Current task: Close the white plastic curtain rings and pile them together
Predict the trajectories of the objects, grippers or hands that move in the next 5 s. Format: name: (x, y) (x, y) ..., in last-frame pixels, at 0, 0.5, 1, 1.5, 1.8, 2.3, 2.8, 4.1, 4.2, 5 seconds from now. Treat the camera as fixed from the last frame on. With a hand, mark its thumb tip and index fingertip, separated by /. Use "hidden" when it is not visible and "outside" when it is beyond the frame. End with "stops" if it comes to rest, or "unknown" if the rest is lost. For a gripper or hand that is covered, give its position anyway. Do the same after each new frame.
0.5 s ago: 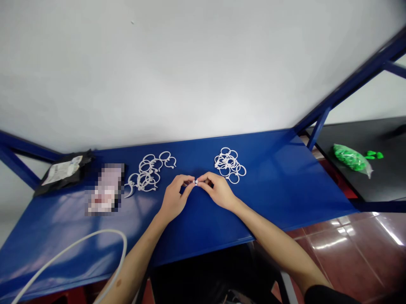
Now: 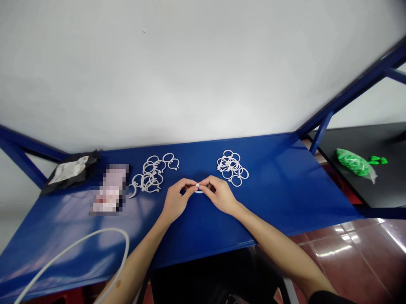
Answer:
white plastic curtain ring: (198, 188) (197, 192) (198, 201) (228, 164) hidden hidden hidden hidden hidden hidden
white plastic curtain ring: (173, 164) (173, 164) (173, 164) (173, 164) (181, 174) (195, 186) (198, 189) hidden hidden hidden
white plastic curtain ring: (168, 158) (168, 158) (168, 158) (168, 158) (168, 158) (168, 158) (168, 158) (186, 179) (193, 184) (195, 196)
left hand: (195, 186)/(196, 185) (195, 187)/(198, 191) (199, 190)/(198, 197) (181, 176)/(182, 165) (185, 178)/(188, 174) (197, 186)/(197, 178) (196, 185)/(197, 185) (189, 181)/(190, 181) (195, 184)/(196, 185) (198, 188)/(201, 189)
right hand: (200, 186)/(199, 187) (200, 190)/(198, 193) (199, 196)/(199, 199) (225, 163)/(223, 163) (222, 166)/(220, 165) (198, 187)/(198, 187) (200, 185)/(199, 187) (217, 175)/(216, 176) (208, 184)/(205, 178) (201, 188)/(201, 189)

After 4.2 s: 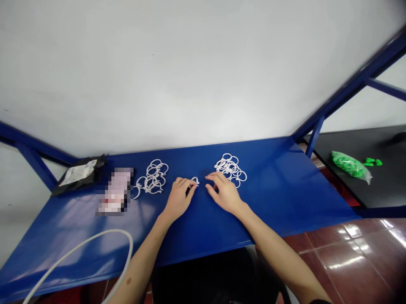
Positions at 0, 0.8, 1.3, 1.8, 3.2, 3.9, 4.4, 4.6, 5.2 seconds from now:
white plastic curtain ring: (194, 182) (196, 191) (195, 191) (228, 179) hidden hidden hidden hidden hidden
white plastic curtain ring: hidden hidden hidden hidden (194, 188) (196, 189) (232, 169) hidden hidden
white plastic curtain ring: hidden (160, 168) (160, 168) (160, 168) (160, 168) (160, 168) (174, 176) (186, 181) (193, 185)
left hand: (195, 185)/(197, 187) (198, 188)/(202, 190) (197, 190)/(203, 189) (171, 185)/(173, 178) (192, 185)/(193, 186) (194, 187)/(196, 188) (180, 181)/(183, 174) (190, 184)/(192, 179) (196, 185)/(194, 180)
right hand: (208, 185)/(205, 180) (202, 189)/(201, 190) (203, 189)/(201, 190) (232, 177)/(234, 175) (196, 187)/(196, 187) (197, 188)/(195, 190) (230, 166)/(233, 166) (222, 168)/(222, 166) (200, 184)/(199, 185)

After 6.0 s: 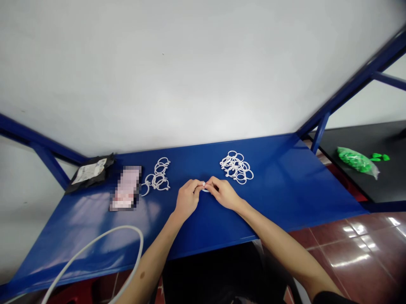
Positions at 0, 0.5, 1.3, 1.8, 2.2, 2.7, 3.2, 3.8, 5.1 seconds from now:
white plastic curtain ring: (205, 187) (222, 171) hidden hidden hidden hidden hidden hidden hidden
white plastic curtain ring: hidden hidden (180, 171) (206, 185) (207, 187) (207, 189) (241, 163) hidden hidden
white plastic curtain ring: hidden hidden hidden (168, 174) (168, 174) (168, 174) (168, 174) (202, 179) (206, 188)
left hand: (201, 184)/(204, 187) (191, 177)/(188, 169) (181, 174)/(183, 171) (203, 183)/(204, 181) (203, 185)/(206, 186) (204, 187)/(209, 189) (172, 178)/(170, 174) (201, 184)/(204, 184) (203, 184)/(205, 185)
right hand: (206, 185)/(207, 190) (219, 171)/(219, 173) (216, 175)/(214, 171) (208, 182)/(207, 184) (208, 184)/(207, 188) (208, 187)/(208, 192) (237, 161)/(239, 163) (212, 183)/(208, 177) (208, 183)/(206, 188)

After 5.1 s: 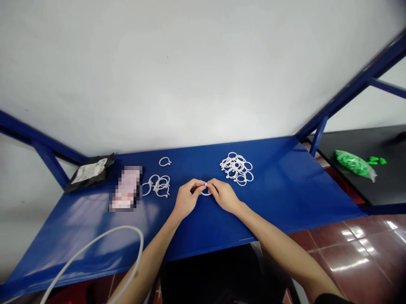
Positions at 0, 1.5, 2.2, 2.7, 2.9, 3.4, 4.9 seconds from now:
white plastic curtain ring: (165, 161) (206, 180) (206, 185) (208, 183) (235, 170) hidden hidden
left hand: (204, 186)/(205, 186) (205, 180)/(208, 178) (204, 184)/(205, 184) (202, 181)/(203, 178) (181, 177)/(174, 170) (176, 177)/(177, 173) (201, 189)/(207, 187)
right hand: (208, 184)/(207, 189) (214, 173)/(211, 171) (207, 184)/(206, 187) (208, 182)/(209, 185) (231, 166)/(233, 169) (249, 162)/(249, 166) (215, 178)/(213, 177)

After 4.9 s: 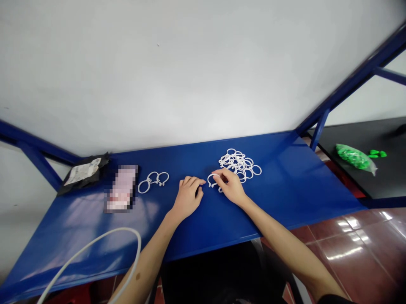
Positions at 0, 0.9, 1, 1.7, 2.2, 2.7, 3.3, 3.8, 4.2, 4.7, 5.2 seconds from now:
white plastic curtain ring: (213, 180) (207, 182) (207, 183) (205, 188) (240, 164) hidden hidden hidden hidden hidden hidden
white plastic curtain ring: (222, 188) (222, 188) (222, 188) (222, 188) (222, 188) (207, 182) (209, 188) (208, 190) (240, 169) hidden hidden
white plastic curtain ring: (163, 177) (163, 177) (163, 177) (163, 177) (163, 177) (163, 177) (163, 177) (163, 177) (177, 178) (198, 180) (204, 185)
white plastic curtain ring: (153, 177) (153, 177) (153, 177) (153, 177) (153, 177) (153, 177) (153, 177) (153, 177) (170, 175) (193, 173) (195, 174)
left hand: (200, 186)/(206, 184) (203, 183)/(204, 183) (203, 183)/(204, 182) (201, 187)/(206, 191) (219, 197)/(220, 195) (204, 181)/(206, 188) (207, 185)/(207, 184) (206, 187)/(208, 185) (173, 177)/(173, 174) (196, 181)/(197, 175) (198, 184)/(203, 180)
right hand: (214, 176)/(212, 174) (213, 180)/(208, 177) (211, 181)/(207, 179) (208, 189)/(204, 192) (236, 163)/(238, 163) (215, 180)/(211, 177) (210, 183)/(208, 187) (208, 186)/(208, 190) (236, 165)/(238, 167) (224, 173)/(222, 173) (208, 182)/(210, 186)

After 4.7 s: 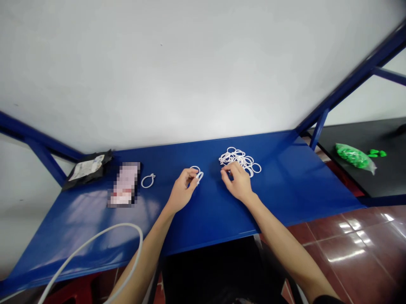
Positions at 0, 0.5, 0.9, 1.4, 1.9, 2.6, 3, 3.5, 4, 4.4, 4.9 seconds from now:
white plastic curtain ring: (199, 177) (205, 182) (210, 180) (208, 185) (218, 172) (240, 172) hidden hidden hidden hidden hidden
white plastic curtain ring: (194, 171) (195, 172) (195, 172) (195, 172) (197, 174) (199, 178) (200, 180) (203, 183) (205, 179) hidden hidden
white plastic curtain ring: (148, 181) (148, 181) (148, 181) (148, 181) (148, 181) (148, 181) (148, 181) (148, 181) (148, 181) (167, 180) (187, 178)
left hand: (197, 178)/(197, 173) (198, 181)/(203, 177) (207, 186)/(211, 183) (205, 183)/(208, 182) (206, 180)/(206, 172) (202, 180)/(202, 179) (198, 177)/(201, 173) (201, 181)/(205, 180) (197, 177)/(199, 172) (169, 175)/(170, 168) (190, 180)/(189, 173)
right hand: (224, 170)/(222, 171) (209, 179)/(210, 184) (214, 175)/(213, 176) (210, 182)/(207, 184) (217, 177)/(217, 177) (237, 165)/(237, 164) (203, 181)/(202, 180) (205, 182)/(204, 185) (207, 179)/(206, 180) (232, 161)/(234, 157) (208, 181)/(207, 180)

